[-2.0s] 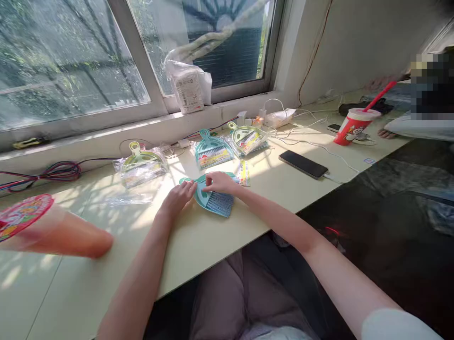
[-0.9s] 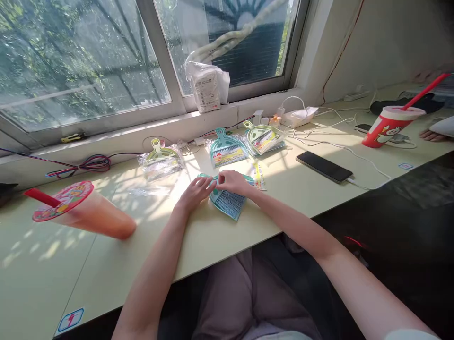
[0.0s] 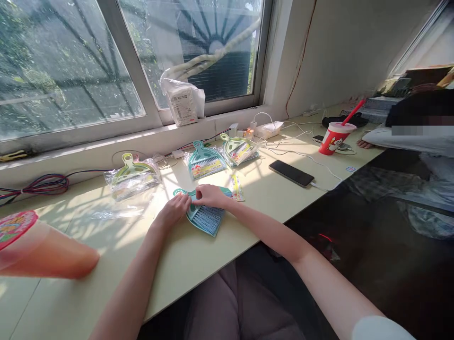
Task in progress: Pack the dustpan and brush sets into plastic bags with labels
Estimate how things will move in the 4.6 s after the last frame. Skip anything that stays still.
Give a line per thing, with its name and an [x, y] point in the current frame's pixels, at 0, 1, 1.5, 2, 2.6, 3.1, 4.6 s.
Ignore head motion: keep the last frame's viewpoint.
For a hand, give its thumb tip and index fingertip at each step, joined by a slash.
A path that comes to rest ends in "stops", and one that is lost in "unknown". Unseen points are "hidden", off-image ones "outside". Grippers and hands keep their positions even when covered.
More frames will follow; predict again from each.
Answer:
teal dustpan and brush set: [204, 212] [185, 186] [187, 187] [184, 183] [188, 186] [187, 185] [186, 183]
colorful paper label: [237, 187] [236, 191] [238, 194] [219, 189] [204, 191] [203, 191] [197, 185]
left hand: [184, 202]/[191, 203] [180, 191]/[176, 188] [180, 191]/[176, 188] [185, 193]/[176, 188] [193, 194]/[184, 186] [195, 197]/[185, 186] [195, 197]/[181, 182]
right hand: [194, 202]/[199, 200] [234, 175]/[230, 174] [233, 183]/[231, 173] [219, 178]/[220, 177] [207, 179]/[208, 178] [205, 180]/[206, 178] [199, 185]/[202, 180]

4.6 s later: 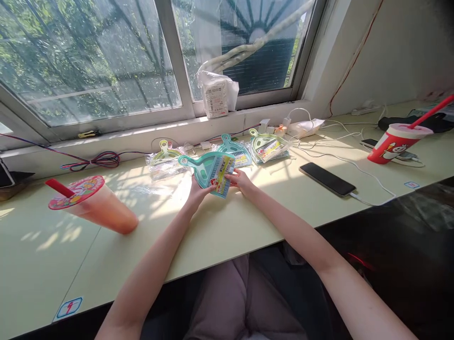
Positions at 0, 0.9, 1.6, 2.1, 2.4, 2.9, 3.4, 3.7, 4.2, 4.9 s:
clear plastic bag: [151, 191] [169, 173] [185, 153] [200, 154] [202, 154] [195, 157] [197, 157] [194, 154] [187, 150] [199, 152]
left hand: [218, 186]/[206, 170] [180, 175]/[179, 171] [186, 168]/[167, 162] [205, 173]/[205, 167] [206, 175]/[204, 166] [201, 172]/[202, 166] [199, 171]/[202, 166] [200, 171]/[195, 162] [176, 166]/[171, 159] [204, 176]/[206, 170]

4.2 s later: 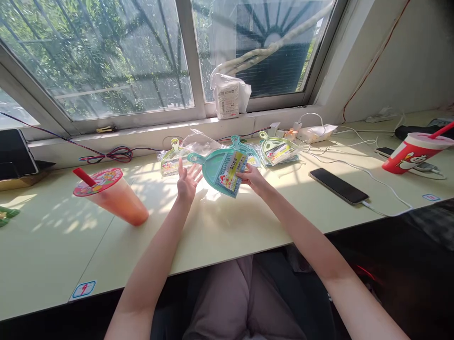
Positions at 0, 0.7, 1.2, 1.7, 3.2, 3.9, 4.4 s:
colorful paper label: [233, 171] [230, 171] [236, 169] [236, 173] [230, 173] [232, 177] [238, 181]
clear plastic bag: [199, 148] [211, 151] [176, 154] [178, 159] [215, 158] [221, 162] [229, 165]
left hand: [187, 164]/[183, 156] [213, 175]/[215, 169] [182, 164]/[176, 159] [189, 170]/[180, 160] [208, 171]/[217, 168] [225, 181]/[217, 169] [230, 184]/[220, 172]
right hand: [233, 174]/[236, 166] [230, 173]/[236, 167] [237, 170]/[243, 164] [237, 175]/[239, 169] [231, 174]/[237, 166] [237, 167]/[240, 166] [241, 166]/[245, 167]

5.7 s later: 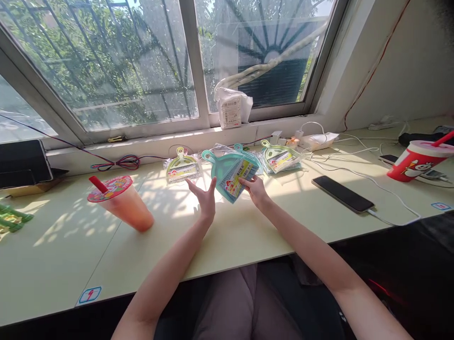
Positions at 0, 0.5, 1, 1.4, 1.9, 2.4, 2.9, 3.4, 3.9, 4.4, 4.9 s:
teal dustpan and brush set: [233, 174] [228, 178] [232, 176] [233, 173] [234, 171] [227, 175] [233, 171] [232, 172] [230, 173] [216, 172] [222, 178]
colorful paper label: [239, 178] [236, 183] [238, 181] [240, 178] [241, 177] [236, 183] [239, 178] [238, 178] [236, 179] [223, 177] [225, 183]
clear plastic bag: [228, 166] [224, 171] [230, 172] [231, 169] [232, 166] [227, 173] [233, 171] [233, 174] [232, 178] [218, 176] [223, 180]
left hand: [216, 177]/[192, 172] [223, 185]/[224, 186] [222, 188]/[226, 187] [225, 187]/[229, 183] [218, 178]/[196, 168] [230, 185]/[221, 176] [234, 187]/[237, 182] [233, 184]/[230, 178] [233, 186]/[228, 181] [216, 185]/[215, 179] [216, 190]/[214, 186]
right hand: [237, 178]/[244, 174] [232, 182]/[239, 178] [234, 180]/[241, 178] [236, 179]/[243, 177] [239, 177]/[244, 174] [235, 180]/[240, 177] [238, 178]/[244, 175] [237, 177]/[243, 175] [236, 178]/[240, 175] [245, 174]/[238, 173] [240, 174]/[243, 173]

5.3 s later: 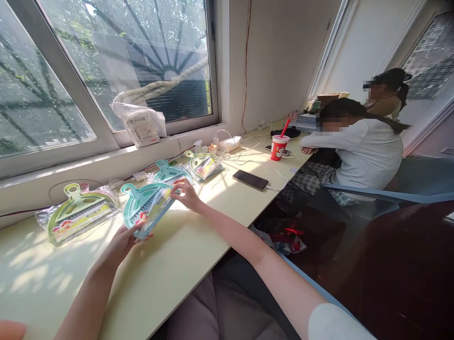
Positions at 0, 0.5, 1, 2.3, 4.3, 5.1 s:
teal dustpan and brush set: [148, 207] [157, 199] [153, 198] [171, 191] [178, 183] [179, 186]
colorful paper label: [155, 212] [162, 203] [159, 204] [175, 198] [180, 188] [181, 191]
clear plastic bag: [150, 209] [158, 201] [155, 200] [172, 193] [178, 184] [179, 188]
green dustpan and brush set with label: [80, 214] [80, 214] [80, 214] [80, 214] [80, 214] [95, 227]
clear plastic bag: [80, 215] [80, 215] [80, 215] [80, 215] [80, 215] [97, 228]
left hand: [146, 223]/[146, 221] [155, 222]/[145, 206] [146, 216]/[139, 212] [160, 208]/[154, 207] [74, 235]/[56, 240] [82, 240]/[81, 232]
right hand: [169, 196]/[169, 190] [178, 194]/[177, 186] [175, 196]/[175, 188] [194, 191]/[189, 183] [169, 211]/[151, 209] [178, 201]/[169, 201]

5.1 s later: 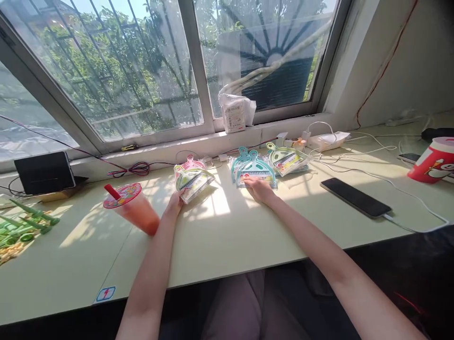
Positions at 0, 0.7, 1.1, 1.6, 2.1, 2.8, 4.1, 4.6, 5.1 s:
teal dustpan and brush set: [255, 172] [259, 163] [259, 167] [260, 174] stops
colorful paper label: [256, 178] [262, 168] [262, 172] [262, 181] stops
clear plastic bag: [255, 174] [260, 164] [260, 168] [261, 176] stops
green dustpan and brush set with label: [193, 183] [196, 184] [197, 184] [211, 178] [213, 178] [220, 183] [215, 196] [224, 178] [220, 182]
clear plastic bag: [194, 184] [197, 185] [198, 185] [211, 179] [213, 178] [219, 181] [210, 194] [192, 197] [174, 199]
left hand: [187, 188]/[187, 183] [189, 189]/[188, 184] [190, 188]/[189, 184] [208, 190]/[204, 182] [211, 191]/[211, 184] [212, 197]/[215, 183] [201, 189]/[198, 188] unknown
right hand: [250, 186]/[242, 183] [261, 179]/[250, 172] [256, 182]/[250, 172] [226, 193]/[221, 187] [226, 186]/[229, 187] [229, 188]/[235, 181] [226, 193]/[225, 183] [235, 178]/[240, 172] [232, 182]/[235, 175]

